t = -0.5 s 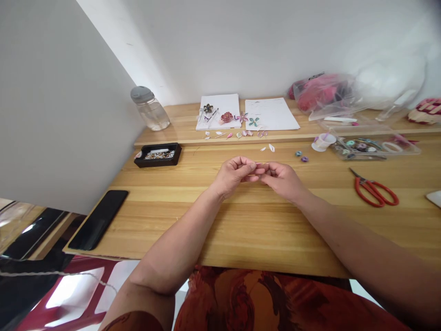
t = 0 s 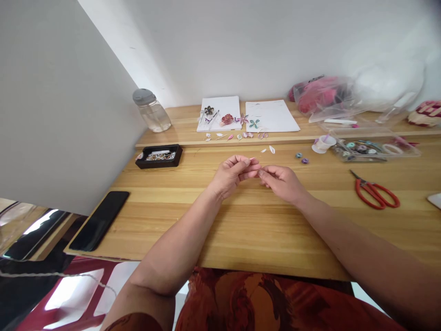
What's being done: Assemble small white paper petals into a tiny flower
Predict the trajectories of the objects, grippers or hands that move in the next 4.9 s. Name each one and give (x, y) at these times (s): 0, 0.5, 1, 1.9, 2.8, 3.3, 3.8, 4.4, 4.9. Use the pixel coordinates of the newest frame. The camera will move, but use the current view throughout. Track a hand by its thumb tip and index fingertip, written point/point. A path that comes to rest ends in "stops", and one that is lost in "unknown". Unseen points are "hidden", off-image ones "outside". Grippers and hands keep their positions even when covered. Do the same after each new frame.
small paper petal on thin wire: (257, 165) (253, 163) (254, 163) (240, 149) (234, 146) (257, 168) stops
small purple thread bobbin: hidden (266, 178) (276, 169) (281, 167) hidden hidden hidden hidden hidden
left hand: (252, 160)/(247, 163) (253, 161)/(249, 165) (253, 162)/(249, 164) (239, 149)/(237, 154) (232, 147)/(233, 150) (259, 168)/(256, 170) (262, 169)/(258, 173) (260, 164)/(258, 170) (260, 166)/(258, 171)
right hand: (258, 172)/(255, 178) (266, 164)/(267, 159) (276, 155)/(277, 152) (278, 170)/(270, 161) (277, 169)/(276, 163) (266, 175)/(267, 153) (259, 171)/(262, 166) (262, 166)/(266, 171) (262, 166)/(265, 170)

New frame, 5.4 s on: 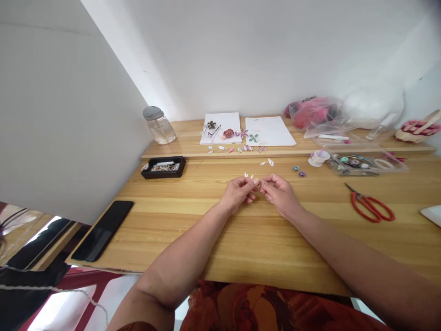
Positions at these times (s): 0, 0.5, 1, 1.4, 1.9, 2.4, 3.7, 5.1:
left hand: (262, 180)/(258, 186) (260, 186)/(256, 186) (253, 179)/(255, 186) (251, 178)/(256, 185) (253, 175)/(255, 183) (255, 178)/(256, 183) (262, 183)/(256, 186) (263, 182)/(256, 186)

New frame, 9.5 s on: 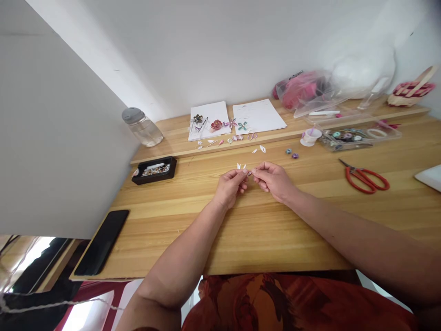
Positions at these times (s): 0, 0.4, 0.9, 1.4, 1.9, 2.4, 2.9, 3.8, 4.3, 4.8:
left hand: (251, 170)/(248, 176) (253, 172)/(248, 176) (255, 172)/(249, 175) (253, 173)/(249, 175) (250, 171)/(247, 174) (252, 171)/(248, 174) (250, 171)/(247, 174) (246, 172)/(243, 175) (253, 180)/(249, 182) (247, 167)/(243, 172)

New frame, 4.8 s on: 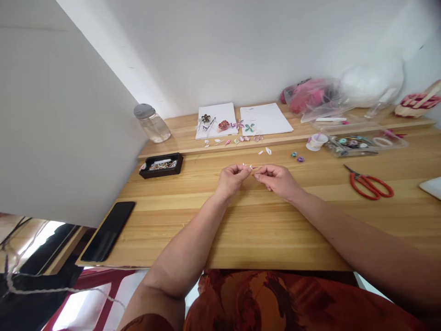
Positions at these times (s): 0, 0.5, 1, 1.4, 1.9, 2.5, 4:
small paper petal on thin wire: (253, 169) (248, 169) (257, 177) (257, 173) (254, 173) (254, 169) (258, 177)
left hand: (254, 167)/(250, 172) (248, 165)/(245, 169) (258, 177)/(253, 180) (259, 173)/(255, 176) (254, 173)/(250, 176) (256, 168)/(249, 173) (260, 179)/(255, 181)

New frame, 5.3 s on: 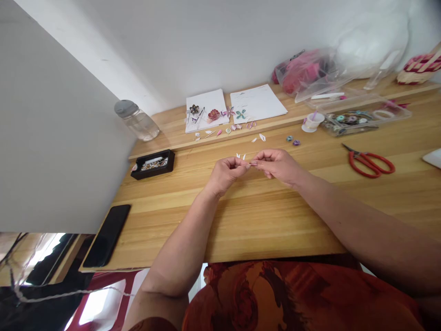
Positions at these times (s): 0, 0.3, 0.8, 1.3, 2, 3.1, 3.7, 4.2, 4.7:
small paper petal on thin wire: (251, 165) (244, 159) (254, 168) (248, 159) (248, 160) (251, 170) (244, 158) (251, 168) (244, 157)
left hand: (253, 165)/(247, 168) (245, 159)/(240, 163) (255, 168)/(250, 171) (249, 158)/(244, 164) (250, 159)/(245, 164) (254, 171)/(249, 173) (245, 157)/(241, 162) (255, 169)/(250, 172) (244, 158)/(241, 162)
right hand: (249, 163)/(253, 164) (246, 170)/(252, 174) (252, 161)/(255, 163) (247, 164)/(249, 163) (249, 161)/(254, 163) (251, 162)/(252, 165) (245, 168)/(250, 171) (252, 160)/(255, 163) (245, 170)/(250, 173)

